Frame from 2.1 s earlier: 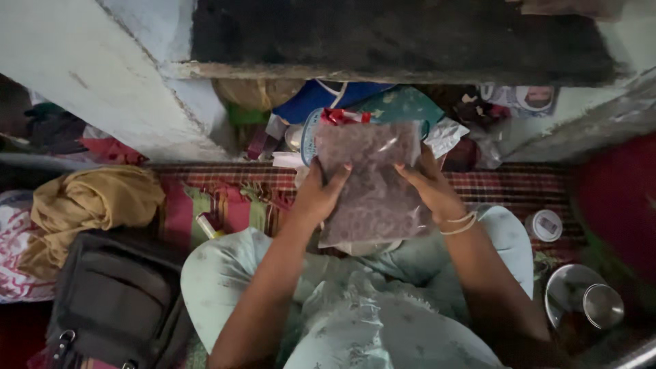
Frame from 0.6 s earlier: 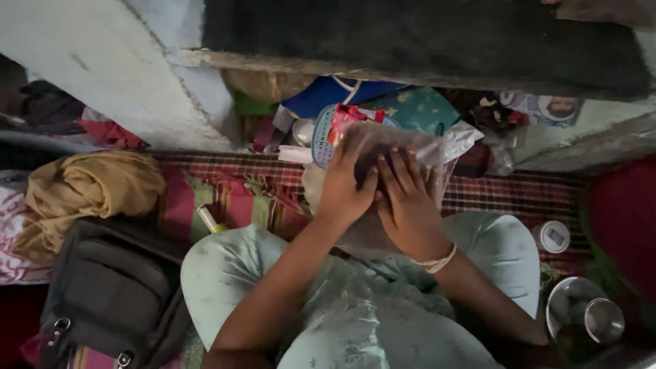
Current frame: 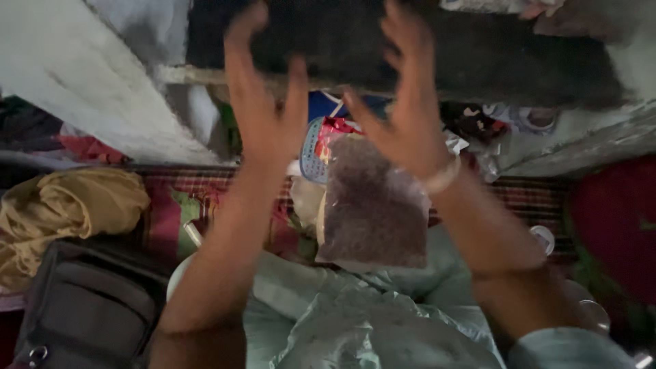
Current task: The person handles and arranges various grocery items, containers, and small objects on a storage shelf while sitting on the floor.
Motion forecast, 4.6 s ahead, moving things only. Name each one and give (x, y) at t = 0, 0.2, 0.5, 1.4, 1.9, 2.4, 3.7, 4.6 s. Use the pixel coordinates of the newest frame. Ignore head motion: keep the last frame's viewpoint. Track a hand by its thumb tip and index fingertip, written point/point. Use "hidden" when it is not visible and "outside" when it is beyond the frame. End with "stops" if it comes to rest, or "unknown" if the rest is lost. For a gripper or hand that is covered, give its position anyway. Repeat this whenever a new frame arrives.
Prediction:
clear packet of colorful snacks: hidden hidden hidden (384, 195) (383, 200) (379, 202) (377, 208) hidden
white Double Horse rava packet: hidden outside outside hidden hidden hidden (453, 52) (374, 201)
left hand: (294, 69)/(259, 35) outside outside (354, 220)/(334, 208) (400, 214)/(389, 165) (393, 218)/(375, 166) (380, 161)/(336, 90) (308, 176)/(304, 184)
right hand: (352, 97)/(389, 29) outside outside (428, 197)/(438, 168) (407, 221)/(409, 173) (386, 232)/(386, 187) (552, 16)/outside (451, 151)/(449, 142)

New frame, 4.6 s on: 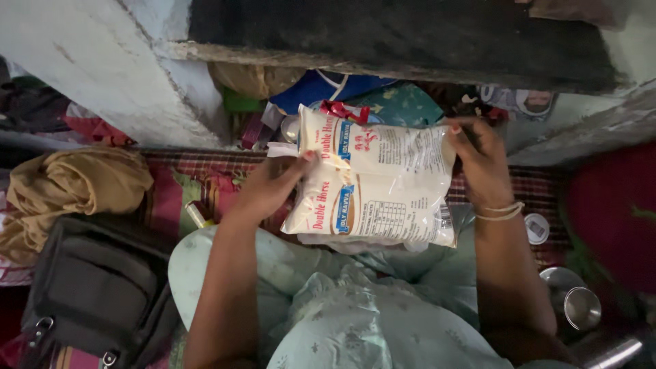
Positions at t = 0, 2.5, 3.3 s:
yellow-orange food packet: hidden outside (376, 1)
left hand: (307, 154)/(304, 163) (269, 128)/(292, 124) (239, 113)/(223, 81)
right hand: (454, 130)/(452, 121) (397, 28)/outside outside

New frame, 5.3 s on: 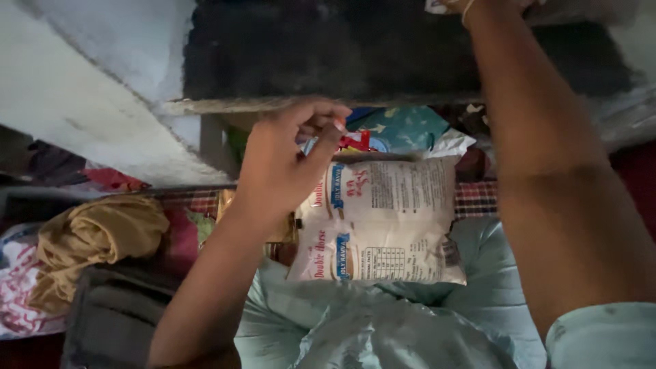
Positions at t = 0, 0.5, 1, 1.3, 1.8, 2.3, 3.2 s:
white Double Horse rava packet: (379, 220) (379, 220) (379, 220) (379, 220) (379, 220) (379, 220) (412, 252)
green and white crystal salt packet: hidden (409, 50) (410, 44) (415, 151) (375, 218) (372, 226) (430, 193)
left hand: (332, 133)/(339, 113) (333, 135)/(327, 101) (330, 75)/(346, 79) (340, 144)/(331, 126) (305, 203)/(281, 184) (255, 187)/(265, 153) (415, 210)/(342, 146)

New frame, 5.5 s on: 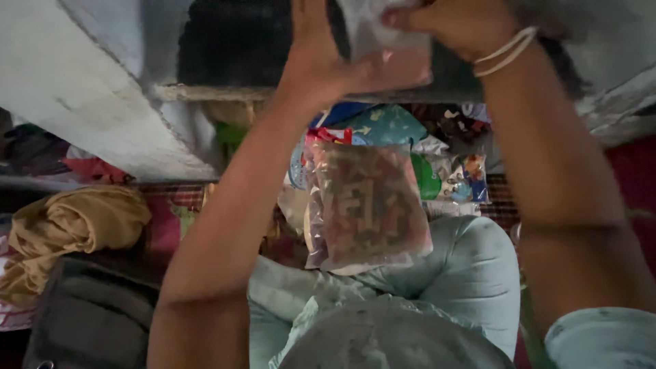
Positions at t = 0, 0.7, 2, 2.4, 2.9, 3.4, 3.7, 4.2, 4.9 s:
small clear bag of pink lentils: (390, 46) (350, 4) (345, 38) (357, 39) (337, 38) (340, 35) (399, 66) hidden hidden
left hand: (378, 49)/outside outside (330, 1)/outside (363, 39)/outside outside outside outside outside (327, 11)/outside
right hand: (391, 21)/outside outside (351, 33)/(348, 16) outside/(370, 15) (342, 59)/(337, 11) (348, 57)/(347, 5) (407, 93)/(410, 59) (427, 184)/(424, 161) (499, 55)/(508, 40)

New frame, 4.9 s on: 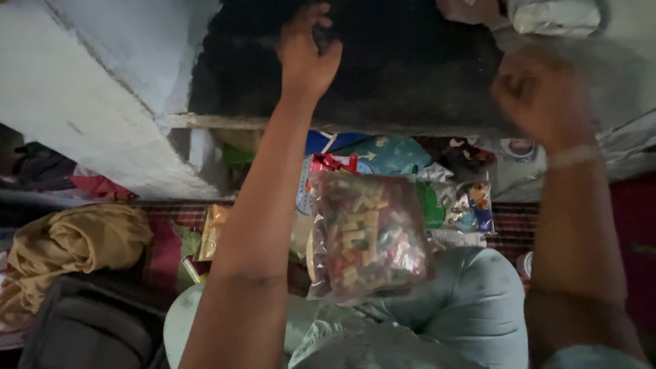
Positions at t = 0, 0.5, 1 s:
labeled clear bag of pink lentils: (468, 10) outside (367, 87)
left hand: (333, 45)/(324, 8) (334, 40)/(320, 4) (359, 58)/(353, 30)
right hand: (500, 93)/(509, 79) outside (397, 22)/(399, 5)

